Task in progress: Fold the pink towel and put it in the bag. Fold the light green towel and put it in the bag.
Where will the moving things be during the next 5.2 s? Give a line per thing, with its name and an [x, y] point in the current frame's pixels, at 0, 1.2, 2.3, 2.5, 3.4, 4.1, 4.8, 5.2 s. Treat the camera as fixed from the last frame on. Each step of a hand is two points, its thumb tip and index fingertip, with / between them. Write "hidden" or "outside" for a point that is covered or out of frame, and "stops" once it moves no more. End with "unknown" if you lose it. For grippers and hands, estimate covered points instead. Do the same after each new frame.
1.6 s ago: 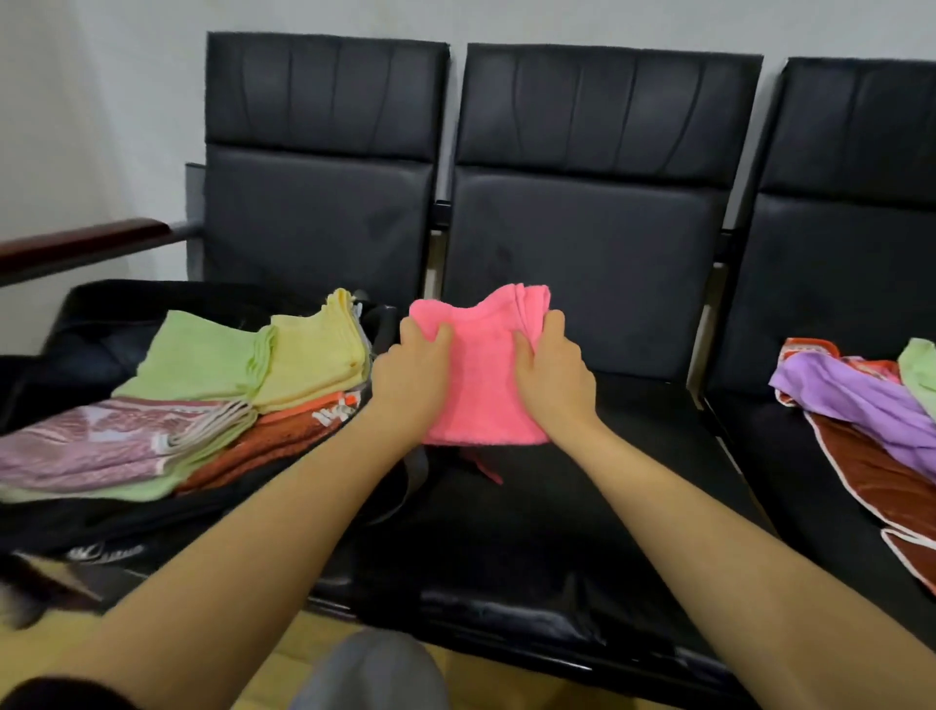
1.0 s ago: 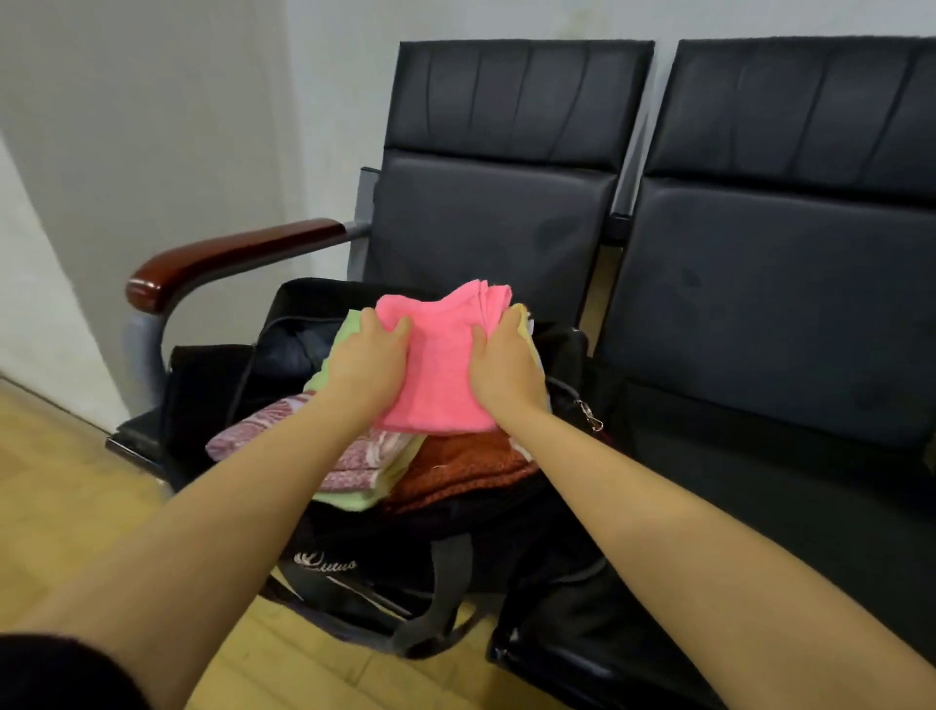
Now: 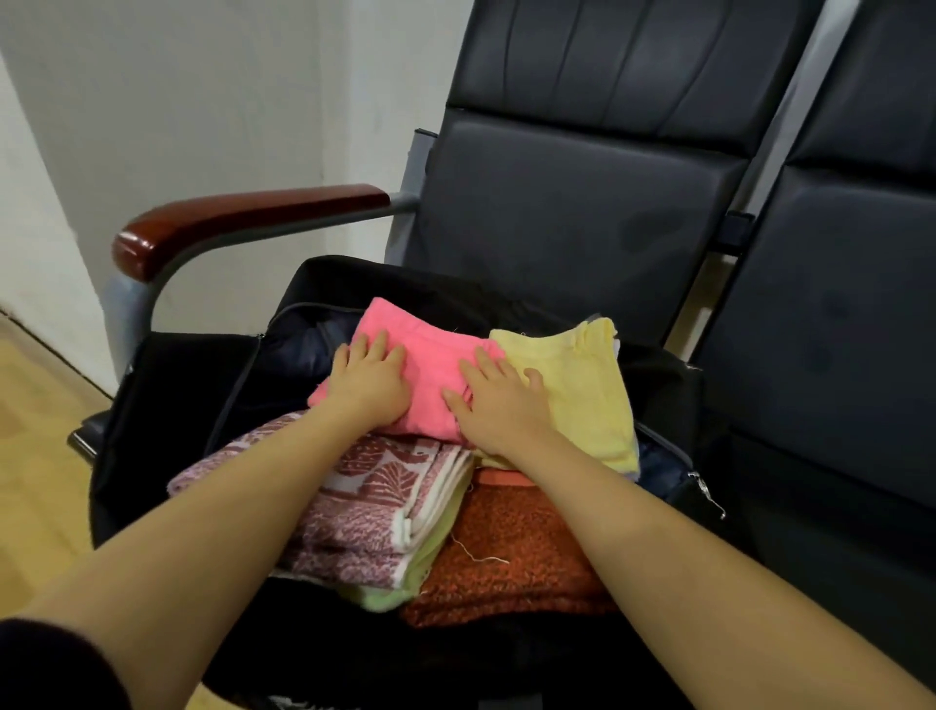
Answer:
pink towel: [424, 369] hidden hidden hidden [607, 462] stops
left hand: [403, 369]/[400, 339] outside unknown
right hand: [449, 387]/[460, 354] outside unknown

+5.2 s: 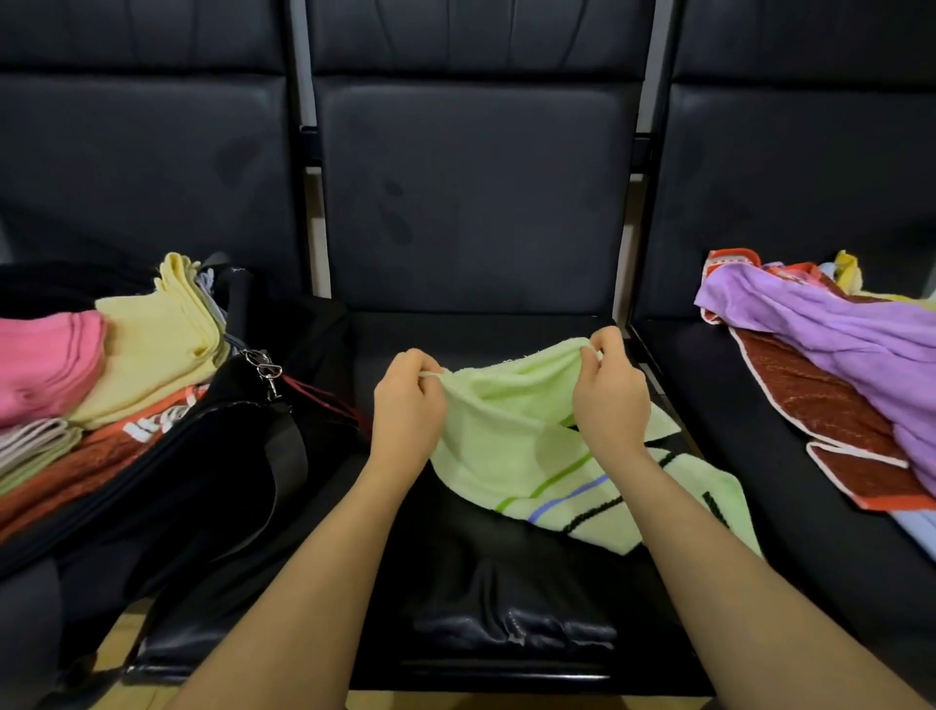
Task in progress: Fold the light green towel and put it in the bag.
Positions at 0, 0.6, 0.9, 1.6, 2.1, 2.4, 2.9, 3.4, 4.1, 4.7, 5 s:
light green striped towel: [553, 454] [533, 458] [521, 451] [525, 462] [549, 456] [548, 464] [537, 452] [540, 456] [557, 475] [572, 372] [572, 307]
left hand: [418, 378]/[438, 382] [402, 431]/[404, 423] [385, 423]/[400, 395] [454, 359]/[466, 356] [510, 380]/[500, 366] [494, 378]/[503, 383] [470, 346]/[473, 351] [475, 387]/[460, 373] [435, 288]/[414, 245] [357, 84]/[414, 51] [329, 61]/outside
right hand: [597, 344]/[592, 353] [542, 409]/[541, 420] [518, 426]/[524, 434] [513, 371]/[499, 351] [537, 371]/[518, 364] [513, 363]/[504, 378] [549, 366]/[556, 386] [564, 369]/[569, 389] [610, 320]/[595, 307] [790, 120]/[788, 51] [809, 98]/outside

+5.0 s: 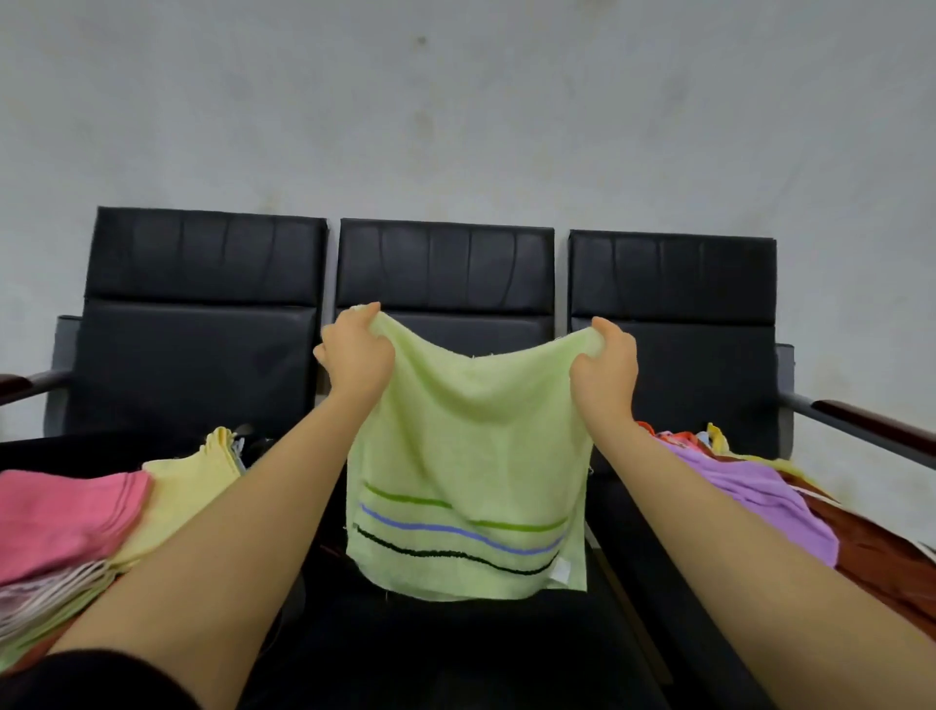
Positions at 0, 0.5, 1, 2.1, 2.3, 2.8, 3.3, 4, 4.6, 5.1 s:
light green striped towel: [472, 466] [485, 458] [477, 468] [472, 485] [473, 484] [475, 466] [480, 487] [474, 420] [488, 509] [482, 573]
left hand: [367, 343]/[371, 299] [342, 323]/[358, 308] [349, 359]/[368, 342] [321, 372]/[340, 374] [326, 368]/[340, 365] [325, 340]/[349, 341] [337, 379]/[347, 369] [384, 361]/[387, 335] [373, 485]/[390, 478] [374, 534]/[377, 541]
right hand: [594, 364]/[599, 318] [630, 344]/[620, 318] [620, 367]/[618, 334] [621, 375]/[609, 383] [621, 370]/[608, 364] [638, 347]/[623, 347] [625, 392]/[611, 382] [579, 370]/[571, 351] [608, 469]/[596, 463] [576, 507]/[579, 515]

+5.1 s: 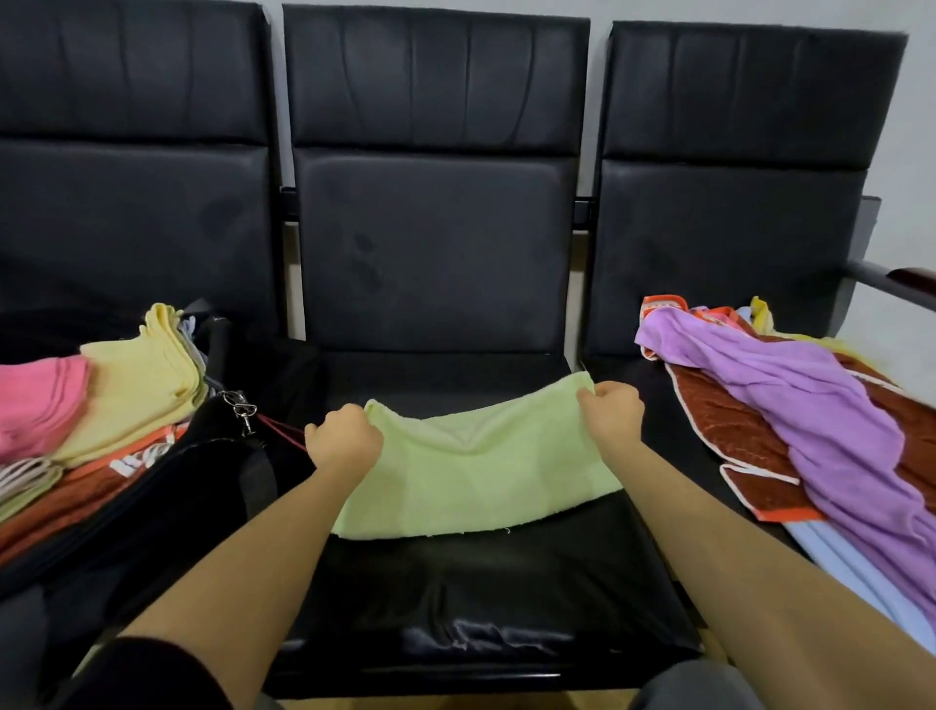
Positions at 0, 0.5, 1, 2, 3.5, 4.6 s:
light green striped towel: [480, 468] [463, 460] [467, 461] [484, 485] [484, 484] [171, 365]
left hand: [356, 427]/[360, 434] [349, 434]/[360, 402] [409, 445]/[411, 425] [380, 479]/[385, 453] [452, 470]/[430, 443] [127, 354]/[144, 304]
right hand: [593, 398]/[597, 409] [566, 371]/[571, 375] [519, 411]/[519, 378] [507, 475]/[504, 434] [509, 465]/[544, 472] [252, 320]/[256, 306]

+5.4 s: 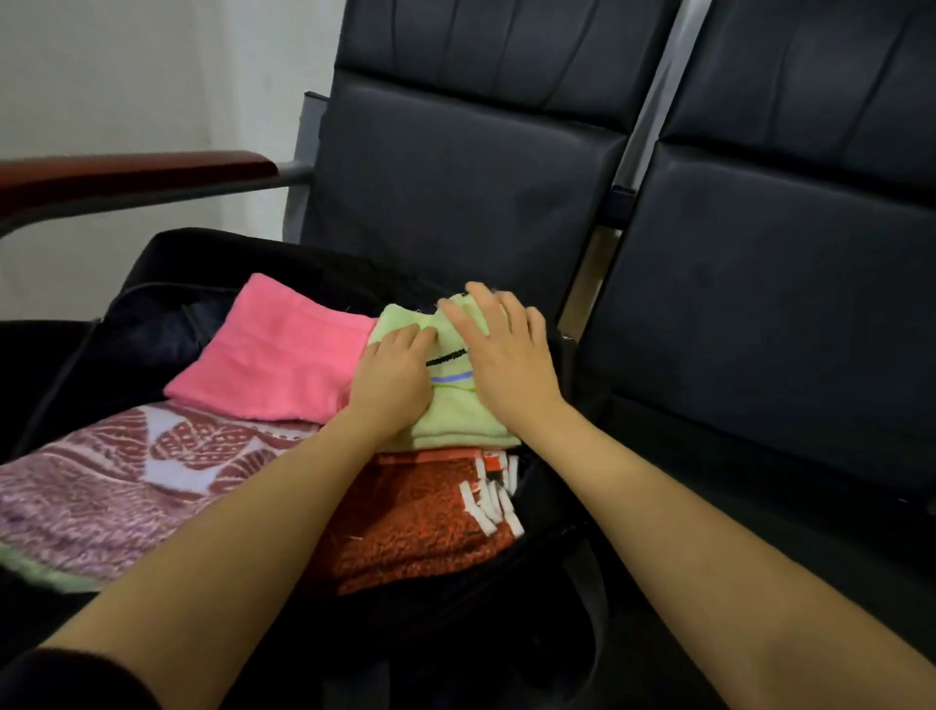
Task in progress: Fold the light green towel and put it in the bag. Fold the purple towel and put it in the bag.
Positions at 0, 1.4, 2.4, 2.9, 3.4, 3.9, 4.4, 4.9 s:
light green striped towel: [449, 375] [480, 393] stops
left hand: [420, 361]/[428, 344] [867, 542]/[845, 515] outside outside outside [934, 560]/outside outside/[824, 637] [798, 633]/[784, 583]
right hand: [489, 346]/[455, 301] outside outside outside outside outside outside/[851, 667] [815, 613]/[793, 567]

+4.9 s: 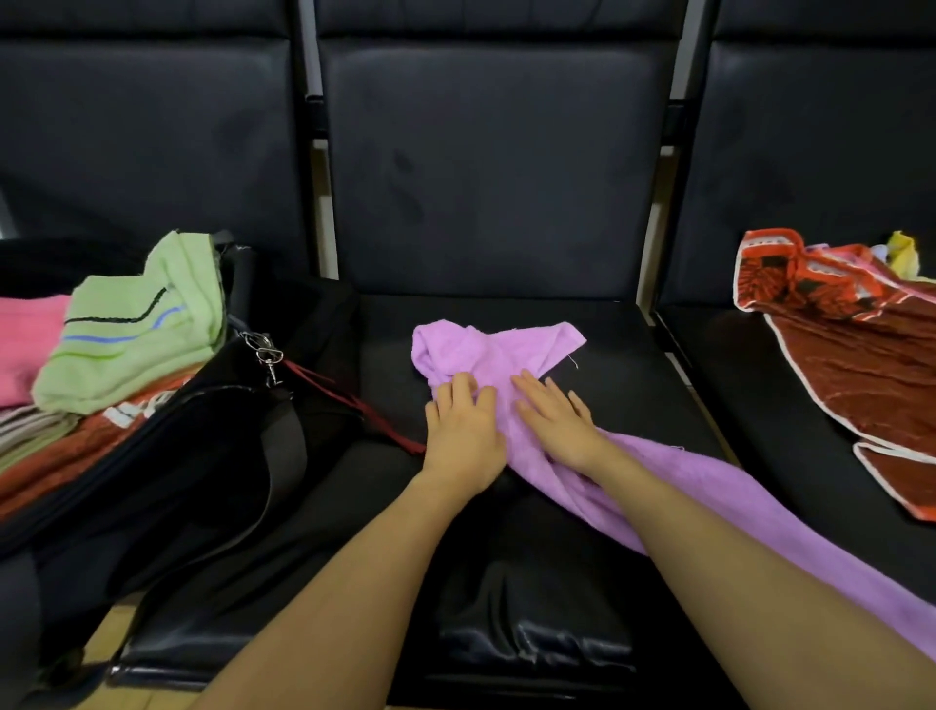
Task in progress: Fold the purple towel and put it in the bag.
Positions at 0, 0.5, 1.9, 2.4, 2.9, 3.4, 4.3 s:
purple towel: [643, 476] [634, 487] [552, 482] [555, 448] [559, 476] [535, 458] [601, 380]
left hand: [490, 420]/[488, 390] [540, 434]/[504, 413] [430, 344]/[435, 376] [382, 333]/[419, 309] [493, 330]/[504, 344] [463, 307]/[466, 321] [412, 85]/[432, 79]
right hand: [520, 404]/[513, 378] [543, 410]/[556, 415] [558, 365]/[557, 373] [627, 298]/[629, 309] [529, 291]/[519, 301] [548, 288]/[557, 326] [757, 101]/[728, 97]

